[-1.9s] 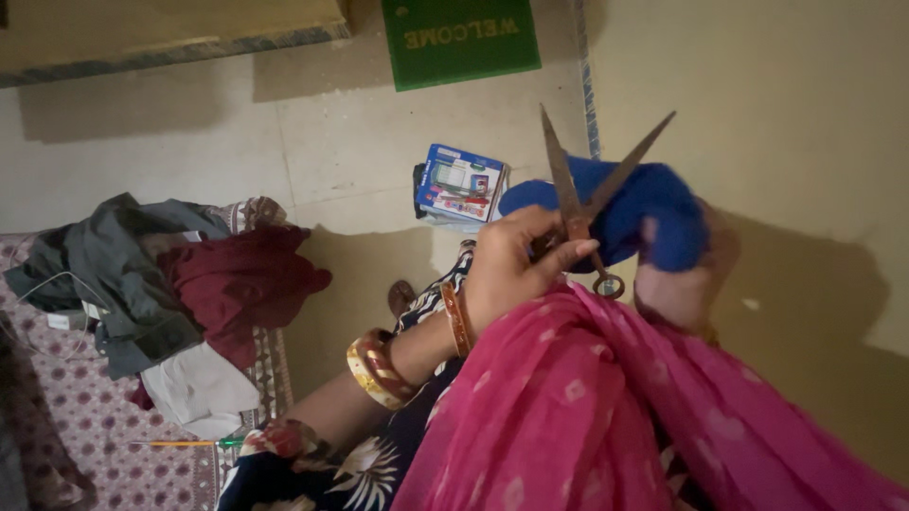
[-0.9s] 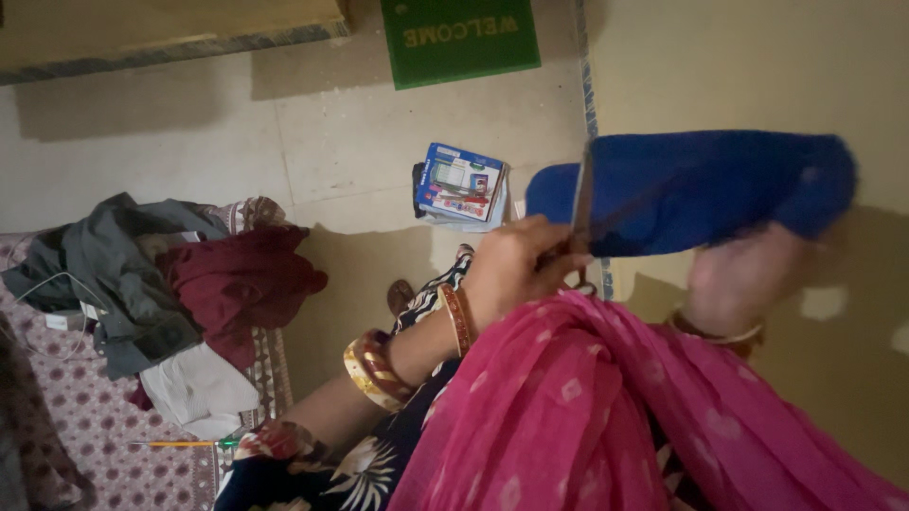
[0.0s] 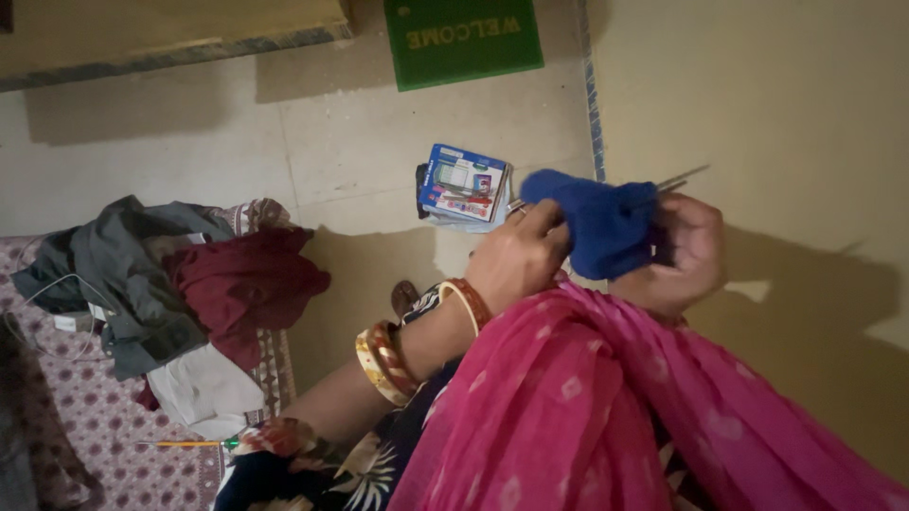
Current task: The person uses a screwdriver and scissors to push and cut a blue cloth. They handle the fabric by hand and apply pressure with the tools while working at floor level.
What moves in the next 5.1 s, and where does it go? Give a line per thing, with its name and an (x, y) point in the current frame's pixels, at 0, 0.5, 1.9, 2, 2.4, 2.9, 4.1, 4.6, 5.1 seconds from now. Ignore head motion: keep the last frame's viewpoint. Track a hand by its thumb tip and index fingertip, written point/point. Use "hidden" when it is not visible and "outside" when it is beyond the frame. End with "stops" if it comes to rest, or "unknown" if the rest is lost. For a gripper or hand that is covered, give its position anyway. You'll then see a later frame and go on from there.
metal scissors with brass handles: (589, 207) (601, 212) (581, 206) (583, 202) (592, 226) (598, 236) (600, 228) (606, 231) (612, 231)
blue cloth: (604, 221) (644, 207) (722, 195) (696, 213) (610, 221) (697, 191) (644, 214) (657, 217) (675, 201)
left hand: (565, 262)/(566, 235) (581, 230)/(565, 195) (579, 234)/(555, 235) (581, 231)/(558, 231) (585, 255)/(576, 241) (600, 263)/(580, 256) (573, 251)/(567, 241) (590, 253)/(571, 248) (600, 254)/(577, 249)
right hand: (614, 210)/(661, 200) (668, 202)/(688, 194) (767, 193)/(750, 181) (696, 216)/(687, 209) (651, 211)/(679, 187) (716, 182)/(746, 150) (693, 198)/(718, 150) (707, 193)/(723, 158) (727, 192)/(755, 158)

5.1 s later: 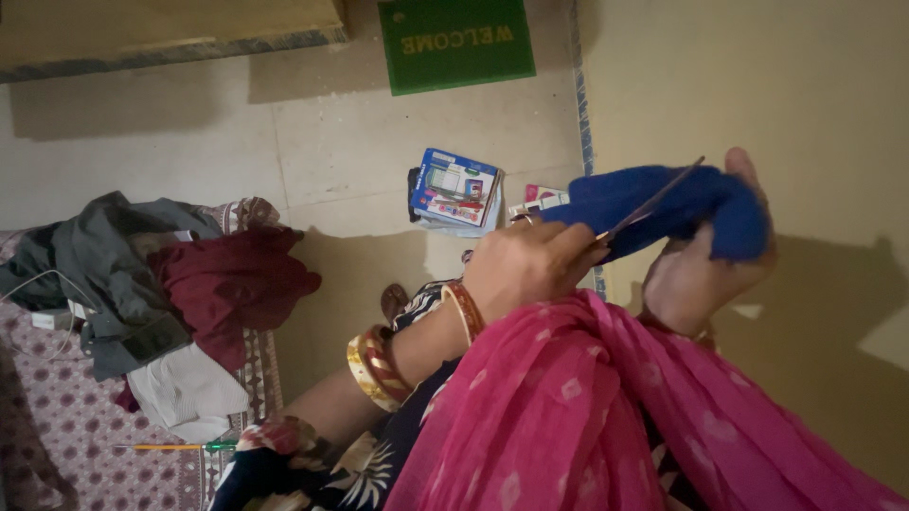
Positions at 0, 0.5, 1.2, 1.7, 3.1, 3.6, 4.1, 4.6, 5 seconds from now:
metal scissors with brass handles: (608, 234) (567, 201) (585, 231) (523, 207) (585, 259) (583, 239) (579, 236) (566, 207) (574, 213)
blue cloth: (668, 206) (667, 235) (625, 269) (675, 279) (678, 218) (635, 240) (707, 190) (601, 255) (625, 247)
left hand: (596, 257)/(573, 251) (544, 222)/(543, 201) (552, 247)/(553, 237) (523, 211)/(509, 216) (595, 288)/(575, 279) (596, 268)/(583, 266) (585, 262)/(577, 252) (577, 226)/(560, 235) (581, 230)/(572, 231)
right hand: (717, 198)/(745, 165) (709, 236)/(721, 220) (637, 270)/(653, 242) (682, 245)/(686, 220) (749, 209)/(796, 166) (654, 214)/(683, 160) (798, 189)/(827, 159) (613, 232)/(606, 219) (622, 232)/(619, 220)

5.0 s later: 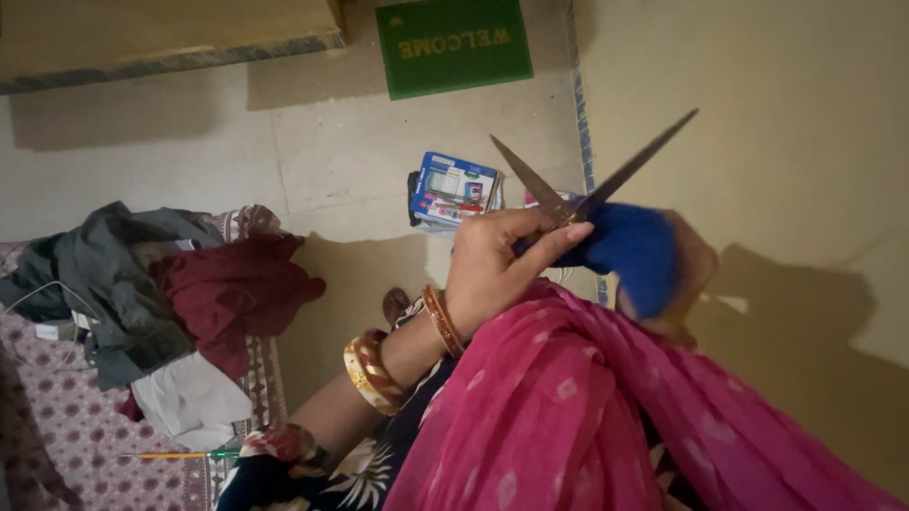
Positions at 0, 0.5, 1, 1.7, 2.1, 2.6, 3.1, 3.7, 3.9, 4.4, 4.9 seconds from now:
metal scissors with brass handles: (572, 216) (526, 188) (551, 205) (565, 211) (591, 226) (583, 207) (536, 188) (489, 183) (491, 183) (494, 186) (505, 186)
blue cloth: (625, 248) (634, 234) (595, 258) (595, 248) (594, 264) (612, 250) (599, 242) (567, 238) (551, 240) (551, 251) (566, 247)
left hand: (579, 233)/(571, 233) (534, 204)/(508, 227) (561, 223)/(541, 226) (569, 229)/(536, 228) (596, 245)/(567, 237) (589, 229)/(582, 216) (548, 205)/(532, 200) (507, 178)/(515, 172) (511, 180)/(515, 169) (514, 181)/(527, 180) (530, 190)/(530, 186)
right hand: (621, 234)/(618, 222) (622, 235)/(625, 218) (594, 253)/(622, 225) (609, 230)/(617, 225) (590, 242)/(600, 228) (629, 220)/(635, 225) (636, 217)/(649, 212) (559, 241)/(573, 211) (558, 240)/(568, 206) (564, 273)/(565, 232) (593, 245)/(602, 224)

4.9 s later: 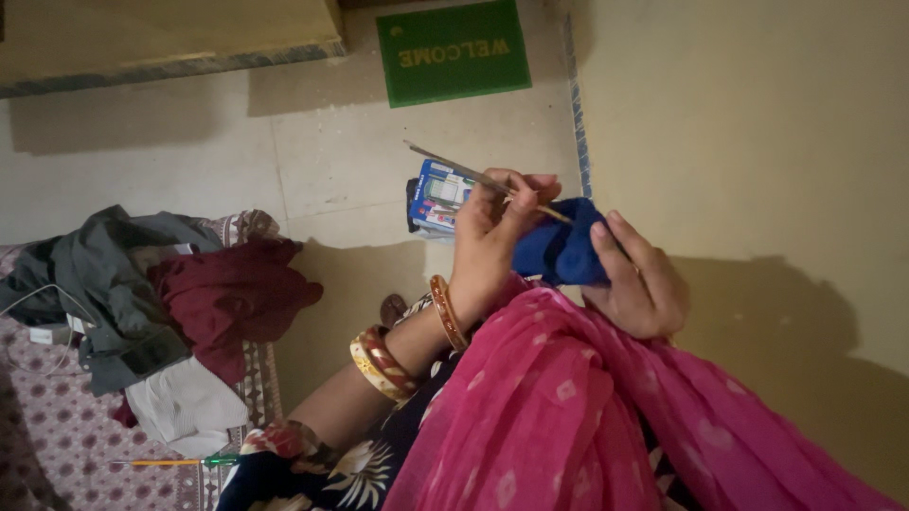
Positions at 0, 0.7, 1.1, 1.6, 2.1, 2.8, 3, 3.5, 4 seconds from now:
metal scissors with brass handles: (501, 187) (497, 192) (451, 180) (480, 190) (519, 216) (511, 203) (483, 187) (463, 179) (538, 210)
blue cloth: (562, 247) (547, 241) (594, 221) (546, 236) (556, 252) (581, 241) (581, 236) (615, 193) (576, 260)
left hand: (526, 192)/(527, 187) (521, 195)/(511, 164) (445, 162)/(471, 154) (476, 176)/(512, 190) (532, 217)/(541, 231) (522, 183)/(535, 211) (492, 167)/(514, 192) (472, 159)/(493, 183) (552, 208)/(574, 225)
right hand: (589, 245)/(598, 224) (602, 247)/(580, 210) (648, 226)/(660, 199) (545, 229)/(558, 197) (573, 211)/(558, 204) (592, 218)/(590, 194) (599, 217)/(591, 185) (638, 211)/(613, 173) (580, 252)/(582, 221)

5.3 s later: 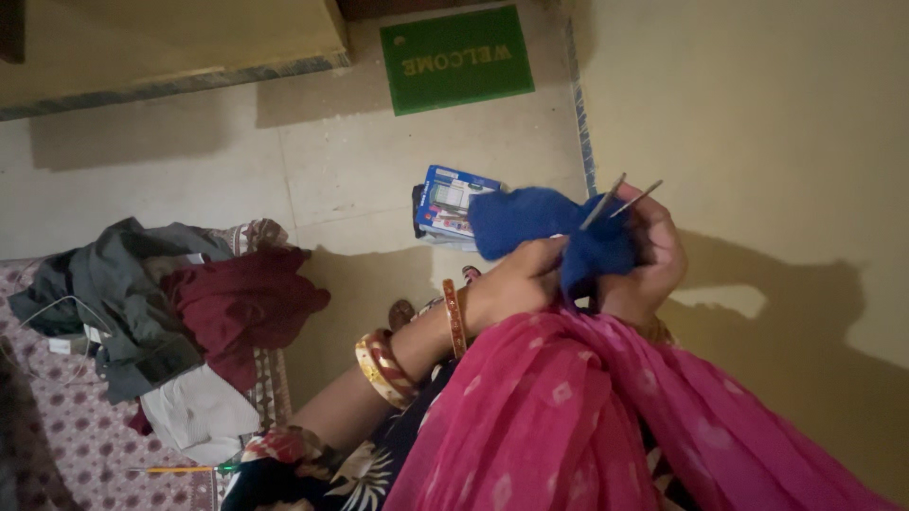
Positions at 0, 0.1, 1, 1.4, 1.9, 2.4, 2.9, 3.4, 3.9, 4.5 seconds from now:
metal scissors with brass handles: (582, 234) (585, 239) (577, 227) (582, 225) (604, 236) (577, 206) (587, 211) (613, 238) (626, 242) (611, 224)
blue cloth: (561, 230) (561, 230) (626, 244) (537, 215) (628, 209) (656, 213) (686, 216) (571, 217) (687, 197) (609, 229)
left hand: (572, 268)/(588, 270) (583, 272)/(589, 279) (578, 242)/(565, 236) (565, 278)/(575, 250) (589, 268)/(572, 242) (555, 234)/(571, 252) (532, 221)/(561, 257) (561, 238)/(588, 290) (567, 248)/(587, 288) (591, 263)/(587, 225)
right hand: (595, 227)/(625, 190) (614, 226)/(641, 186) (644, 207)/(649, 170) (607, 222)/(629, 190) (651, 217)/(667, 187) (748, 199)/(728, 181) (681, 227)/(661, 207) (654, 247)/(647, 206) (776, 182)/(753, 174) (664, 220)/(659, 216)

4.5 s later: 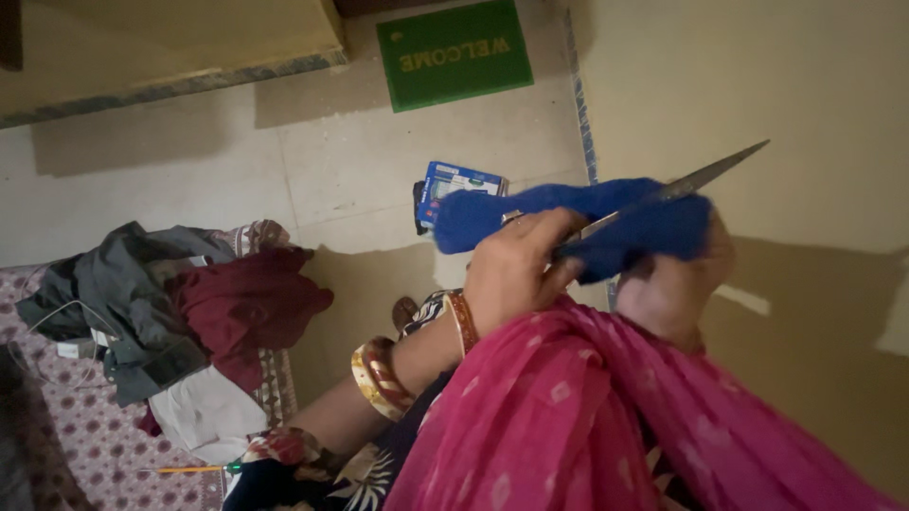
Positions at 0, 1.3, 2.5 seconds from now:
metal scissors with brass handles: (604, 223) (592, 198) (599, 207)
blue cloth: (604, 227) (643, 225) (614, 241)
left hand: (584, 262)/(579, 224) (587, 238)/(567, 212) (600, 243)/(592, 225)
right hand: (658, 217)/(653, 214) (669, 209)/(650, 196) (606, 217)/(575, 213)

